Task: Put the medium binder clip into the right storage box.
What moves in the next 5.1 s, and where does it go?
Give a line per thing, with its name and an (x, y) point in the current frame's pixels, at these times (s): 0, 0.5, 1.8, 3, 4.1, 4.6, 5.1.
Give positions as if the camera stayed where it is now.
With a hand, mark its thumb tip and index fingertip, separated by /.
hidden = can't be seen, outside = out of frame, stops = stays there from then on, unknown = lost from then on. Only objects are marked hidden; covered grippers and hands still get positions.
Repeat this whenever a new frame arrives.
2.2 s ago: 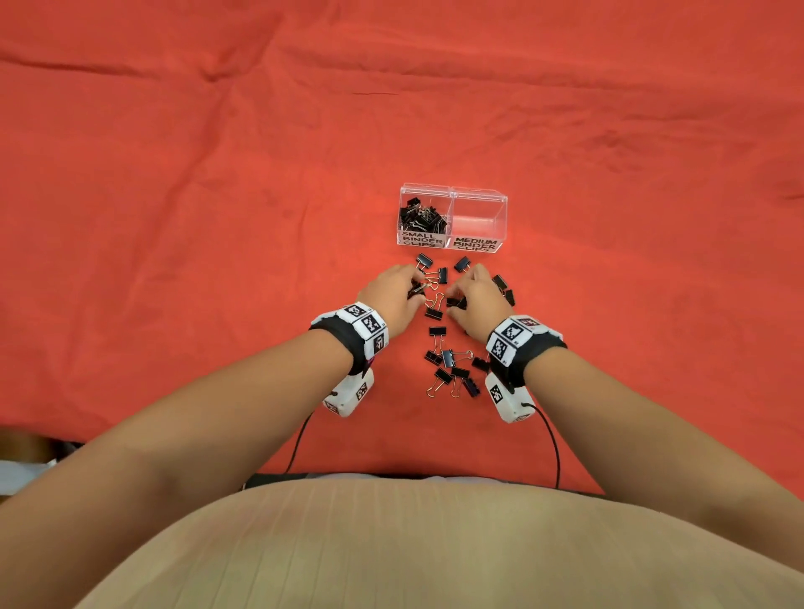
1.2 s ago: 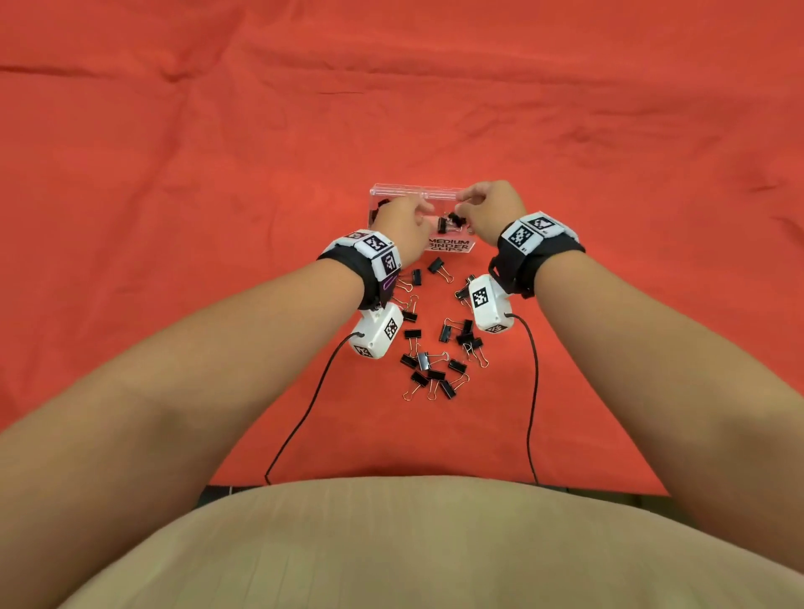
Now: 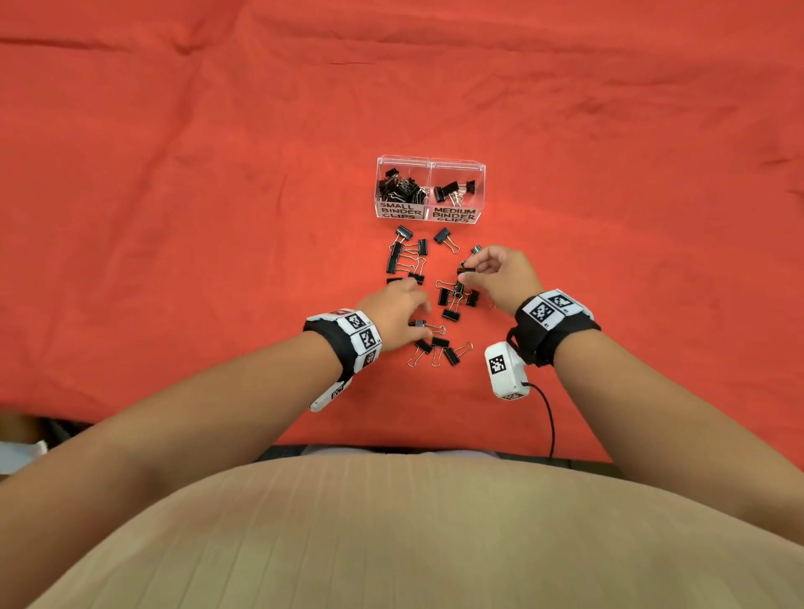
black binder clip: (489, 266) (489, 266) (489, 266) (489, 266) (491, 265) (461, 190) hidden
black binder clip: (465, 270) (499, 283) (470, 185) hidden hidden hidden hidden
black binder clip: (420, 325) (407, 300) (407, 275) hidden hidden hidden hidden
black binder clip: (451, 315) (451, 315) (451, 315) (466, 329) hidden hidden hidden
black binder clip: (440, 342) (440, 342) (440, 342) (440, 342) (441, 335) (435, 278) (441, 176)
left hand: (431, 330)/(426, 312) (420, 307)/(416, 298) (419, 287)/(414, 280) (426, 346)/(426, 323) (443, 340)/(441, 329) (444, 290)/(445, 275) (444, 188)/(450, 169)
right hand: (459, 278)/(466, 270) (471, 289)/(483, 285) (477, 192)/(464, 179) (467, 336)/(457, 330) (491, 274)/(487, 266) (471, 181)/(460, 183) (490, 268)/(486, 254)

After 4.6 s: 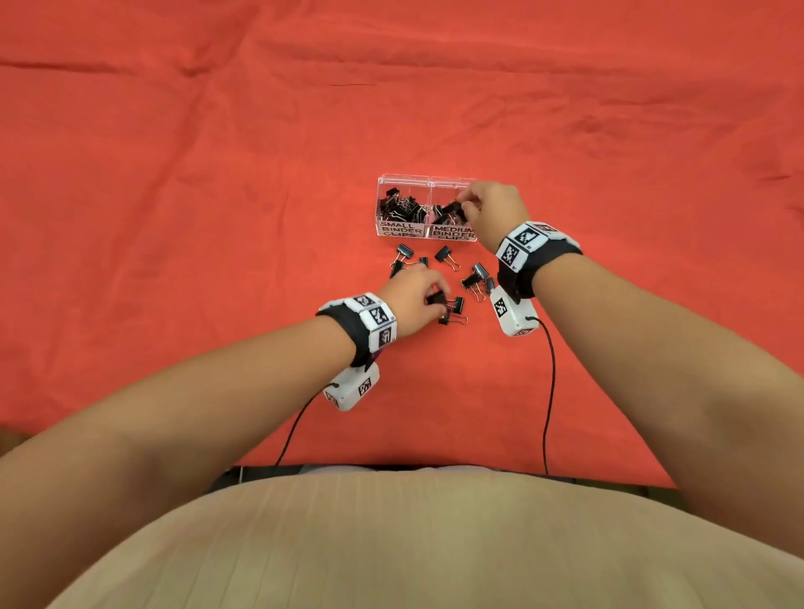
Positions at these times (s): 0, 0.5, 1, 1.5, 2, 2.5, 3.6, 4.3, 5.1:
black binder clip: (480, 271) (480, 271) (480, 271) (480, 271) (480, 271) (480, 271) (480, 271) (480, 271) (462, 280)
black binder clip: (470, 281) (473, 279) (499, 283) (477, 293) (506, 283) (492, 309) (466, 309) (469, 312) (464, 298)
black binder clip: (445, 316) (445, 316) (446, 312) (440, 323) (463, 307) (453, 307) hidden (453, 213) hidden
black binder clip: (459, 305) (459, 305) (459, 305) (459, 305) (459, 305) (459, 305) (447, 311) stops
black binder clip: (436, 298) (441, 196) hidden hidden hidden hidden hidden hidden hidden
left hand: (445, 309)/(446, 294) (444, 208)/(450, 189) (451, 320)/(450, 305) (434, 326)/(436, 317) (457, 318)/(474, 285) (447, 312)/(448, 297) (446, 322)/(445, 299) (451, 233)/(453, 230) (438, 317)/(447, 301)
right hand: (472, 201)/(460, 202) (491, 286)/(487, 271) (491, 292)/(488, 271) (465, 300)/(463, 294) (493, 285)/(488, 276) (479, 313)/(477, 304) (470, 310)/(468, 297) (479, 313)/(469, 305) (467, 279)/(461, 278)

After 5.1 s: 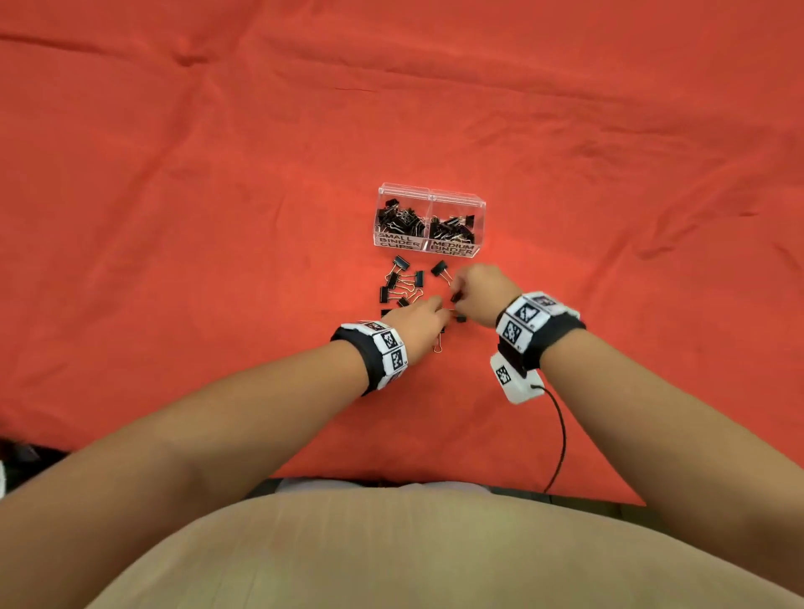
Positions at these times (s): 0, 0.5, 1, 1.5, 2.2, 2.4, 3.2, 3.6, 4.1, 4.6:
black binder clip: (440, 269) (440, 269) (440, 269) (440, 269) (440, 269) (440, 269) (440, 269) (450, 276) (463, 286) (466, 231)
black binder clip: (457, 296) (460, 294) (470, 287) (474, 286) hidden hidden hidden hidden hidden hidden
black binder clip: (460, 316) (464, 302) (476, 285) (462, 236) hidden hidden hidden hidden hidden hidden
black binder clip: (403, 303) (403, 303) (403, 303) (403, 303) (417, 305) (421, 313) (472, 217) hidden hidden hidden
black binder clip: (441, 329) (426, 281) (450, 223) hidden hidden hidden hidden hidden hidden hidden
black binder clip: (384, 295) (384, 295) (384, 295) (384, 295) (384, 295) (384, 295) (389, 298) (384, 296) (445, 212) (452, 232)
left hand: (432, 333)/(441, 317) (436, 288)/(437, 273) (442, 223)/(449, 213) (396, 307)/(401, 298) (380, 328)/(376, 316) (381, 307)/(379, 298) (395, 301)/(388, 293) (392, 304)/(386, 299) (448, 223)/(443, 214) (435, 233)/(454, 221)
right hand: (463, 296)/(456, 294) (458, 310)/(458, 281) (467, 292)/(469, 284) (454, 236)/(454, 235) (412, 311)/(405, 289) (415, 321)/(414, 302) (465, 222)/(472, 212) (438, 259)/(430, 255) (453, 289)/(459, 287) (468, 232)/(468, 230)

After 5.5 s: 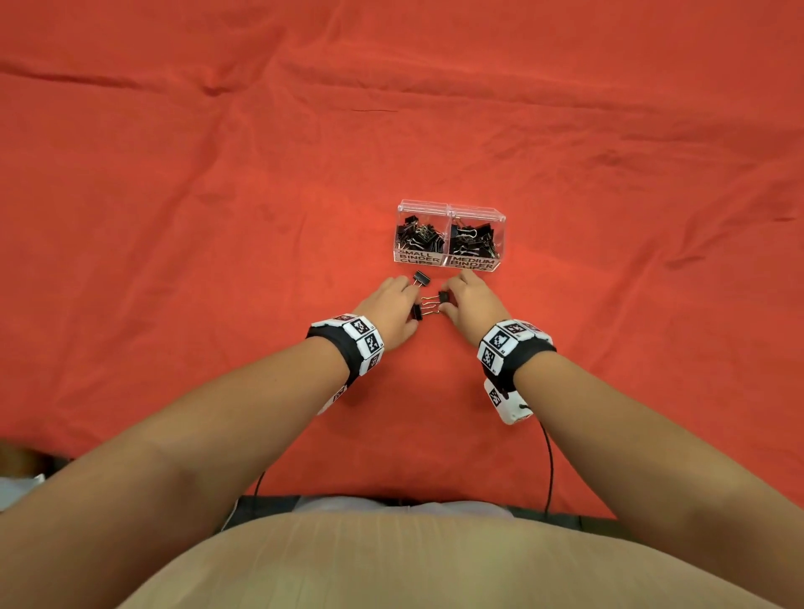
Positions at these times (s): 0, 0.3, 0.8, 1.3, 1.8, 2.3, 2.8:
black binder clip: (443, 298) (476, 265) hidden hidden hidden hidden hidden
black binder clip: (421, 279) (421, 279) (420, 280) (457, 309) (499, 220) hidden hidden
black binder clip: (417, 311) (412, 286) (387, 276) (458, 233) hidden hidden hidden
left hand: (416, 318)/(414, 299) (413, 294)/(410, 276) (393, 285)/(388, 275) (453, 242)/(457, 227) (458, 237)/(461, 236) (401, 199)/(397, 202) (387, 178)/(394, 181)
right hand: (443, 307)/(442, 288) (475, 276)/(474, 268) (433, 274)/(420, 268) (451, 318)/(451, 302) (501, 228)/(496, 213) (513, 199)/(508, 213) (523, 183)/(493, 210)

